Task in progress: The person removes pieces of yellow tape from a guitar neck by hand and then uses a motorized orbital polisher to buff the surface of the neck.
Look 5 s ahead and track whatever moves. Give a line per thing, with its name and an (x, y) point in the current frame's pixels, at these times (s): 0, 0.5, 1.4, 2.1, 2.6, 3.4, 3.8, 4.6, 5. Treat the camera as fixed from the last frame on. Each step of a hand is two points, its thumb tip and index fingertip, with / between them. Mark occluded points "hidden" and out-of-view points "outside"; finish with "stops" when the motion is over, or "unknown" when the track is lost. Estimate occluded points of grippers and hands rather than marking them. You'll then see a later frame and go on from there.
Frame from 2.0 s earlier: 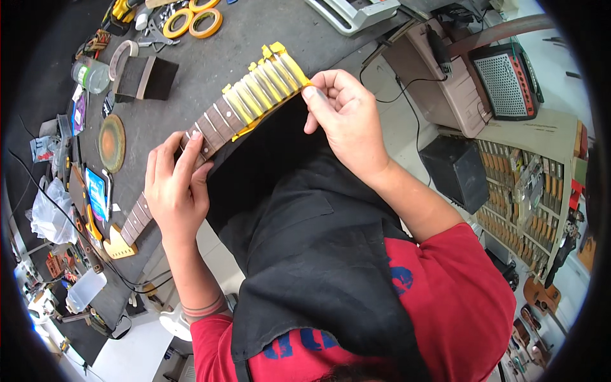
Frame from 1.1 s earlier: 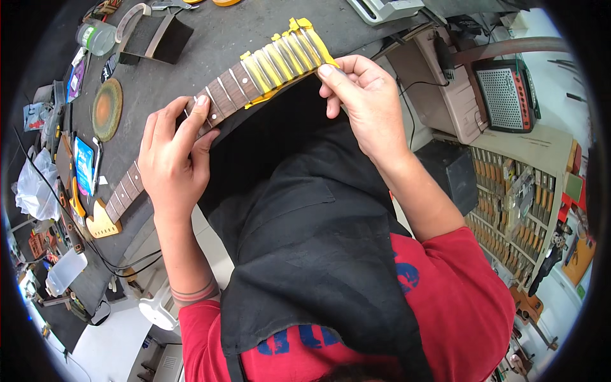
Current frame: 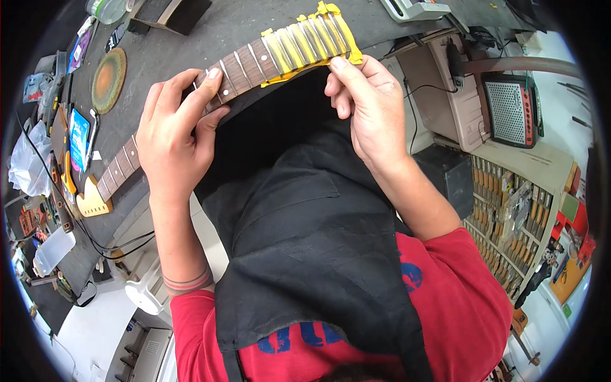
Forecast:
wooden guitar neck: (212, 90) (213, 90) hidden (210, 89) (213, 87) (186, 105) (183, 106) (172, 115) (170, 118)
right hand: (339, 58)/(332, 67) (333, 68)/(325, 77) (311, 75)/(300, 88) (313, 65)/(301, 77) (317, 67)/(305, 84) (352, 48)/(351, 39) (352, 42)/(352, 32) (339, 58)/(338, 43) (332, 32)/(332, 20)

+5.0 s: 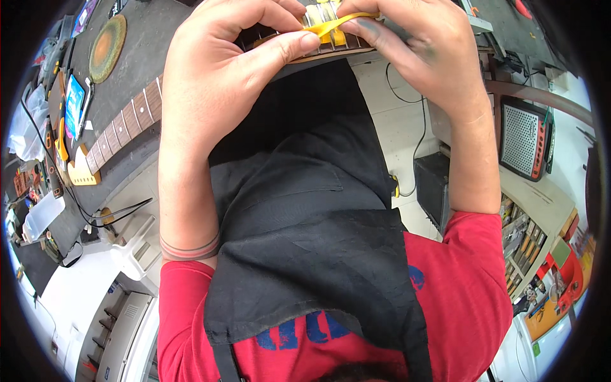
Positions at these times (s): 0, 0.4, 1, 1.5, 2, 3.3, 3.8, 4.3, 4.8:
wooden guitar neck: (155, 101) (230, 57) stops
yellow masking tape strips: (327, 25) (314, 24) (306, 66) (298, 12) (191, 21) (193, 24) (187, 21) (193, 22) (192, 19)
left hand: (310, 43)/(295, 33) (303, 12)/(292, 10) (325, 91)/outside outside unknown
right hand: (357, 23)/(358, 9) (355, 24)/outside (310, 54)/(308, 34) (313, 14)/(314, 2) outside (345, 62)/(369, 24) outside (379, 55)/(373, 18) outside

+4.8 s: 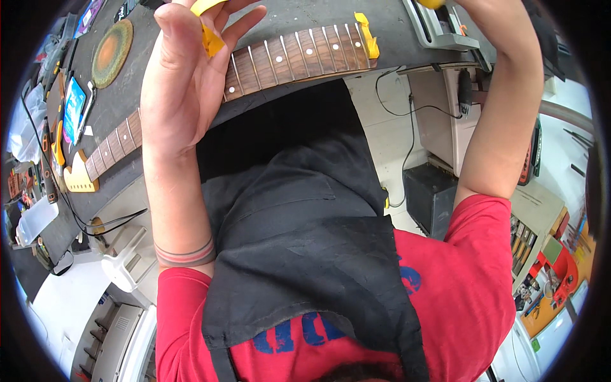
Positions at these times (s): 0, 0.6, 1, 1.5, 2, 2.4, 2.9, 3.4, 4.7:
wooden guitar neck: (239, 74) (239, 74) (239, 74) (239, 74) (239, 74) (239, 74) (239, 74) (221, 100) (224, 82)
yellow masking tape strips: (210, 34) (215, 25) (257, 17) (294, 177) (288, 174) (301, 171) (293, 182) hidden hidden
left hand: (99, 31)/outside (114, 25)/outside (210, 49)/outside (305, 174)/(314, 138) (288, 189)/(302, 163) (318, 176)/(333, 150) (327, 182)/(307, 186) (347, 167)/(362, 145) (313, 163)/(309, 125)
right hand: outside (383, 16)/(391, 13) outside (297, 156)/(309, 132) (306, 151)/(312, 126) (331, 150)/(317, 127) (345, 87)/(352, 17) (350, 99)/(346, 32) (350, 81)/(371, 16)

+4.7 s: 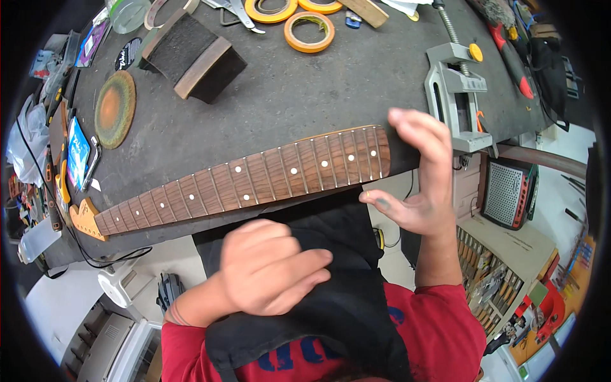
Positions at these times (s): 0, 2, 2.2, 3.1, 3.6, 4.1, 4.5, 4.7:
wooden guitar neck: (239, 182) (263, 186) (263, 185) (259, 173) (228, 149) (198, 143) stops
yellow masking tape strips: hidden (223, 220) (223, 219) (211, 195) hidden hidden hidden hidden
small yellow tape scrap: hidden (395, 159) (395, 156) (390, 138) (422, 162) hidden hidden hidden
left hand: (319, 270)/(318, 238) (273, 200)/(258, 175) (273, 200)/(257, 174) (273, 197)/(250, 162) (279, 188)/(239, 137) (264, 249)/(284, 257) (258, 281)/(261, 295) (223, 282)/(223, 277)
right hand: (359, 184)/(392, 131) (400, 163)/(400, 156) (401, 161)/(399, 154) (413, 137)/(405, 135) (426, 170)/(431, 169) (318, 248)/(327, 245) (263, 259)/(256, 255) (250, 266)/(235, 253)

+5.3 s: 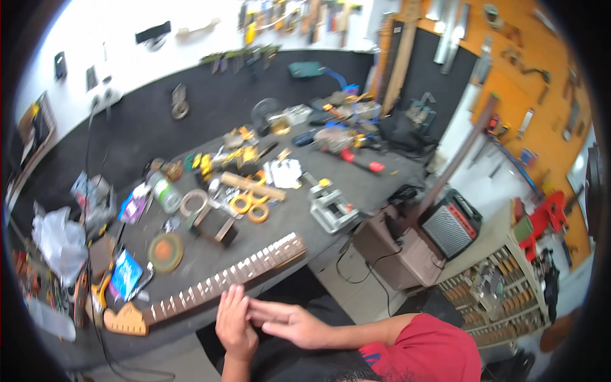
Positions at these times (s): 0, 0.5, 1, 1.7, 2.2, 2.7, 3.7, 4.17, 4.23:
left hand: (246, 311)/(245, 297) (269, 309)/(268, 291) (271, 318)/(253, 276) (322, 323)/(325, 309) outside unknown
right hand: (264, 325)/(248, 298) (273, 299)/(260, 295) (279, 324)/(292, 276) (377, 264)/(370, 232) (237, 362)/(255, 365) (235, 377)/(242, 378) (369, 354)/(370, 360) (362, 353)/(374, 361) (362, 349)/(377, 356)

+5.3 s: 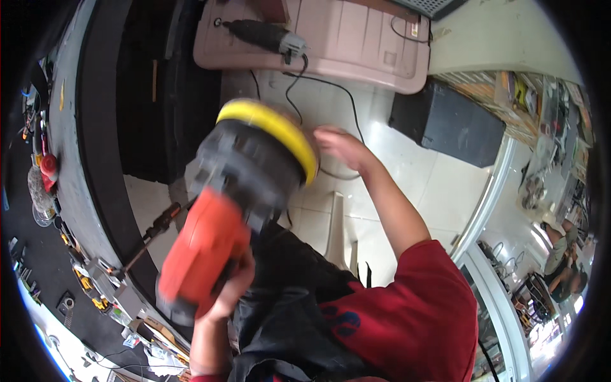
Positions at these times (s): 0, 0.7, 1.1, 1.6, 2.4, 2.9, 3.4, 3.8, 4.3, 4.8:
orange orbital polisher: (229, 201) (185, 325) outside outside outside outside outside outside outside outside
black power cord with plug: hidden hidden hidden outside (130, 335) (130, 347) stops
left hand: (212, 249)/(219, 232) (233, 350)/(232, 335) outside/(270, 376) outside outside outside/(253, 378) (257, 381)/(250, 376) (258, 377)/(251, 372) (250, 378)/(243, 374) outside
right hand: (316, 133)/(311, 131) (326, 158)/(318, 149) (256, 380)/(224, 359) outside (81, 338)/(82, 328) (102, 353)/(99, 344) (76, 332)/(68, 325) (72, 335)/(67, 331) (72, 336)/(69, 331) (207, 377)/(198, 371)

